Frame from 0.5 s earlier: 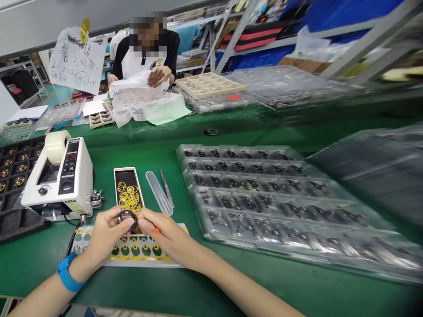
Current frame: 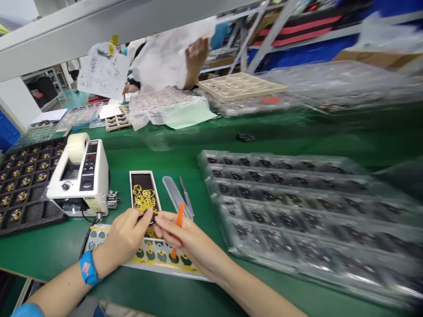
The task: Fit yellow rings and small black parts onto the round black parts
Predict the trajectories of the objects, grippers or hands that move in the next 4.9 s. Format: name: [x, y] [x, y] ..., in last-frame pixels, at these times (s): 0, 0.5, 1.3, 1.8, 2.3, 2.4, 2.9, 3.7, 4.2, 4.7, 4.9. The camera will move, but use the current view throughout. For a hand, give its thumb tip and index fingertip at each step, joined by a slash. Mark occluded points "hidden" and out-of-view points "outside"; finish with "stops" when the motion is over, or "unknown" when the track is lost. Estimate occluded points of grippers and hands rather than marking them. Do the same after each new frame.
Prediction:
orange stick tool: [178, 225] [192, 225] [184, 217] [182, 219] [180, 220] [180, 220] [176, 221] [179, 216] stops
round black part: [149, 217] [158, 211] [159, 220] [158, 223] [156, 222] [156, 222] [156, 220] [155, 219] [156, 214] stops
left hand: [143, 223]/[156, 211] [67, 210]/[75, 215] [157, 219]/[148, 235] [154, 219]/[146, 235] [150, 218]/[146, 232] [149, 218]/[146, 232] [150, 217]/[145, 232] [152, 227]/[143, 228] [148, 219]/[149, 227] [148, 215]/[145, 224] [148, 213]/[143, 223]
right hand: [153, 213]/[160, 234] [162, 219]/[166, 230] [170, 217]/[171, 229] [168, 218]/[175, 231] [167, 219]/[172, 233] [167, 219]/[172, 233] [167, 219]/[172, 233] [167, 217]/[172, 231] [168, 214]/[169, 227] stops

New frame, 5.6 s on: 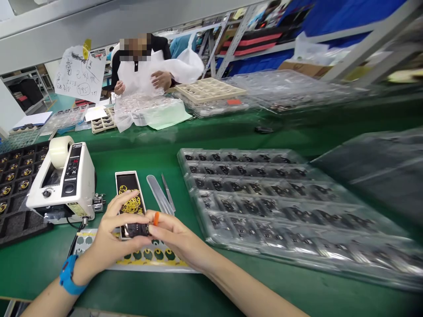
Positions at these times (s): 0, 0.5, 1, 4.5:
orange stick tool: [156, 219] [164, 218] [150, 160] hidden
round black part: [135, 230] hidden [146, 174] [148, 167]
black foam compartment tray: [18, 192] [18, 192] [18, 192] outside
left hand: [149, 237]/[151, 222] [141, 233]/[147, 214] outside/[11, 207] outside/[4, 275]
right hand: [148, 225]/[148, 232] [156, 224]/[146, 226] [147, 163]/[151, 170] unknown

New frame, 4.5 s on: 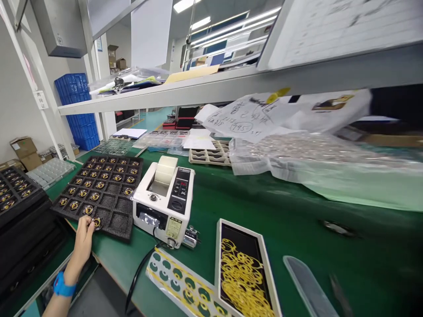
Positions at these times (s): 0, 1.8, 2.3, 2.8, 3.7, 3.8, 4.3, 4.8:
round black part: [97, 222] [75, 218] [71, 224] [143, 234] [250, 258] [254, 259] [254, 260] [265, 275]
black foam compartment tray: [101, 192] [157, 196] stops
left hand: [93, 222]/[93, 226] [72, 216]/[71, 220] [70, 222]/[68, 225] [143, 231]/[138, 221] [255, 261]/[254, 245] [255, 262]/[257, 247] [262, 261]/[254, 243] [276, 278]/[269, 257]

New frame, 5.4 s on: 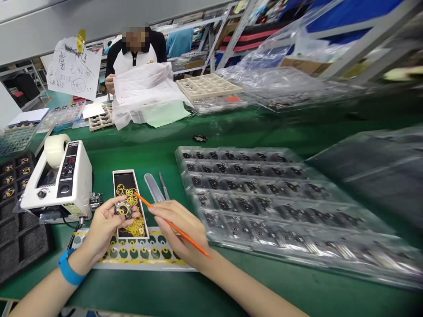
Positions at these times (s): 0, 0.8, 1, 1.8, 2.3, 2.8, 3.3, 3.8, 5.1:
orange stick tool: [172, 225] [140, 232] [145, 222] [141, 219] [185, 154] [175, 191] [161, 208] [160, 209] [151, 211]
round black part: [124, 210] [124, 216] [129, 217] [110, 200] [110, 201] [126, 207] [136, 213] [137, 214] [134, 218]
left hand: [131, 215]/[127, 198] [131, 218]/[132, 203] [135, 226]/[136, 203] [115, 205]/[109, 191] [113, 203]/[110, 191] [127, 212]/[127, 196] [137, 221]/[137, 201] [139, 223]/[139, 202] [138, 214]/[135, 207]
right hand: [159, 217]/[147, 215] [137, 219]/[132, 222] [139, 213]/[134, 217] [146, 220]/[139, 222] [185, 155]/[187, 152] [158, 187]/[154, 195] [142, 212]/[142, 216] [143, 212]/[143, 218] [137, 213]/[137, 215]

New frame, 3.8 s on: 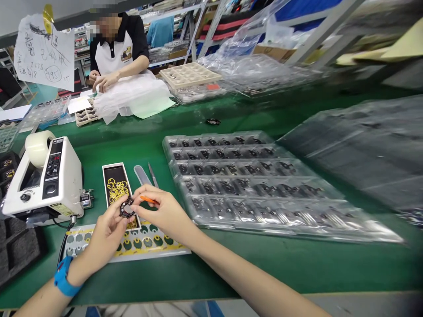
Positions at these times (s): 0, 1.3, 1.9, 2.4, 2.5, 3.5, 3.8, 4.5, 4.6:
orange stick tool: [149, 201] [141, 203] [140, 202] [152, 238] [149, 230] [142, 224] [139, 222] [146, 228] [149, 234]
round black part: [128, 208] [125, 212] [125, 212] [116, 212] [117, 213] [122, 213] [121, 212] [119, 221] [119, 223]
left hand: [130, 217]/[130, 196] [128, 208]/[125, 201] [128, 208]/[126, 202] [121, 210]/[116, 212] [126, 210]/[116, 212] [123, 216]/[126, 203] [123, 216]/[128, 204] [127, 217]/[120, 214] [128, 221]/[121, 217]
right hand: [133, 205]/[134, 211] [128, 207]/[128, 209] [128, 206]/[135, 212] [132, 225]/[122, 227] [132, 220]/[123, 220] [129, 212]/[125, 212] [129, 213]/[123, 211] [131, 212]/[127, 215] [130, 217]/[126, 223]

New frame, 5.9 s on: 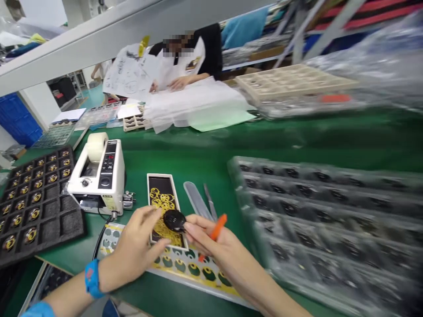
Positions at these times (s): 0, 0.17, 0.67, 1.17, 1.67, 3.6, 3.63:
orange stick tool: [215, 232] [226, 246] [212, 233] [214, 223] [209, 225] [174, 162] [172, 157]
round black part: [174, 220] [180, 225] [177, 229] [183, 224] [181, 228] [171, 170] [171, 170]
left hand: [158, 231]/[162, 214] [104, 212]/[116, 214] [103, 194]/[103, 205] [181, 228]/[172, 244] [177, 228]/[168, 244] unknown
right hand: [183, 221]/[188, 239] [183, 229]/[188, 244] [189, 230]/[192, 242] [200, 224]/[196, 233] [198, 228]/[195, 237] [170, 172]/[173, 173] [170, 165]/[174, 166]

